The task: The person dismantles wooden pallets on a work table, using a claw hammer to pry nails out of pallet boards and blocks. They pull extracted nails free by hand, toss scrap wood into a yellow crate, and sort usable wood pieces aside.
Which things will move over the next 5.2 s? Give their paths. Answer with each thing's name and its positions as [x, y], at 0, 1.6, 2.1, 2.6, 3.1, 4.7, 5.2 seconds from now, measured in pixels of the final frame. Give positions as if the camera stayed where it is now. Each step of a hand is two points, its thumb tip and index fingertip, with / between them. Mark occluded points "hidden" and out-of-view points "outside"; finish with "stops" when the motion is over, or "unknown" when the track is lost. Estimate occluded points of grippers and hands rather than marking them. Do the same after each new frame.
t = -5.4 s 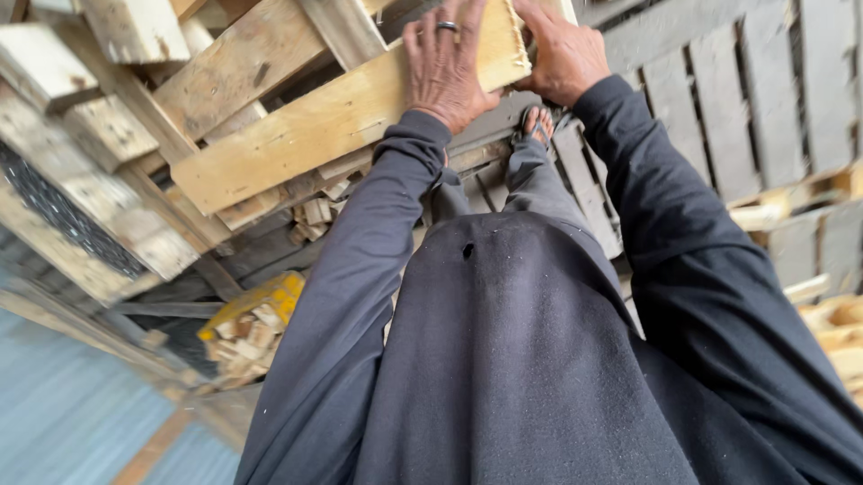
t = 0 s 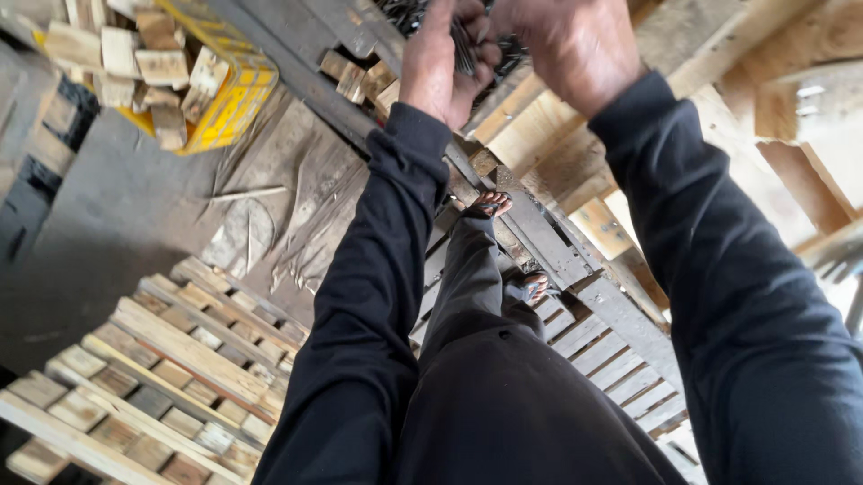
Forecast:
claw hammer with black handle: hidden hidden outside [632, 476] [673, 458] outside [674, 459]
handful of nails: [464, 48] [732, 367] [735, 384] [738, 400] [741, 417] [766, 381] [754, 381]
left hand: outside/[472, 19] [745, 376]/[751, 368] [747, 339]/[726, 334] [738, 390]/[733, 381] [737, 421]/[746, 419] [767, 387]/[775, 382] [779, 390]/[782, 382]

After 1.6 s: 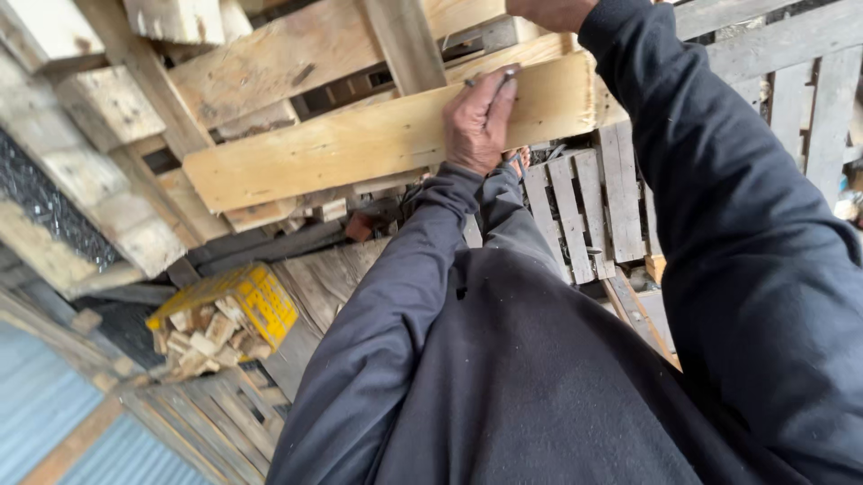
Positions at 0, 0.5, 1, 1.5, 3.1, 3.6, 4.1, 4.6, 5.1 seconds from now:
claw hammer with black handle: hidden [621, 212] [583, 254] [582, 205] [706, 212] [598, 200] [570, 195] stops
handful of nails: [494, 92] [516, 97] [539, 103] [563, 108] [526, 60] [506, 81] [488, 102] [477, 138] [473, 129]
left hand: [508, 82]/[512, 66] [486, 49]/[474, 68] [555, 83]/[544, 81] [567, 115]/[569, 103] [533, 63]/[535, 48] [535, 54]/[535, 42] [480, 78]/[494, 76] [488, 106]/[492, 99] [488, 98]/[496, 99]

